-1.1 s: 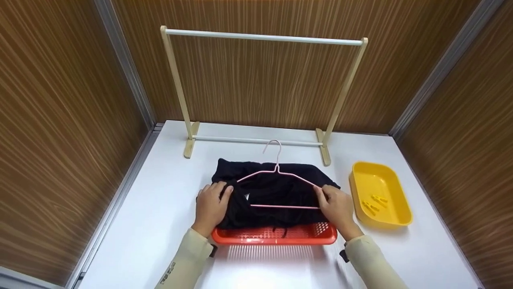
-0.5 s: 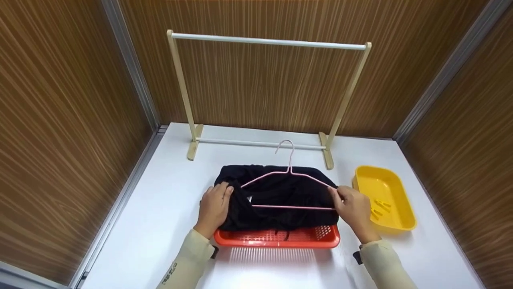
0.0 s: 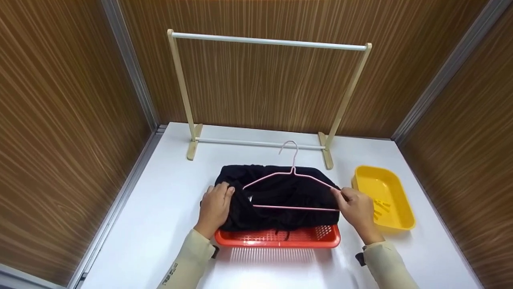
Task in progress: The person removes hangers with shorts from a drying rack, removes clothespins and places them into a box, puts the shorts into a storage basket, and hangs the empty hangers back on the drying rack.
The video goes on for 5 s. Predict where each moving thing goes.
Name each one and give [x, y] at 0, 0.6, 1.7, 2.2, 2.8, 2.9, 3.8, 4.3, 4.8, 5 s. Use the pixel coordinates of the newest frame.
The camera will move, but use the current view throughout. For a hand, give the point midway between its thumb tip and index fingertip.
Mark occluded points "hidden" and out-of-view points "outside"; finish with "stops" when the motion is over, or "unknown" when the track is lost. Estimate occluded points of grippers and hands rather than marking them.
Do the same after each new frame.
pink wire hanger: [293, 191] [297, 191] [313, 174] [297, 162] [274, 172] [274, 175] [273, 180] [271, 180] [274, 178] [275, 174]
right hand: [342, 194] [345, 194] [367, 192] [348, 178] [324, 181] [322, 181] [320, 184] [322, 184] [323, 182] [327, 180]

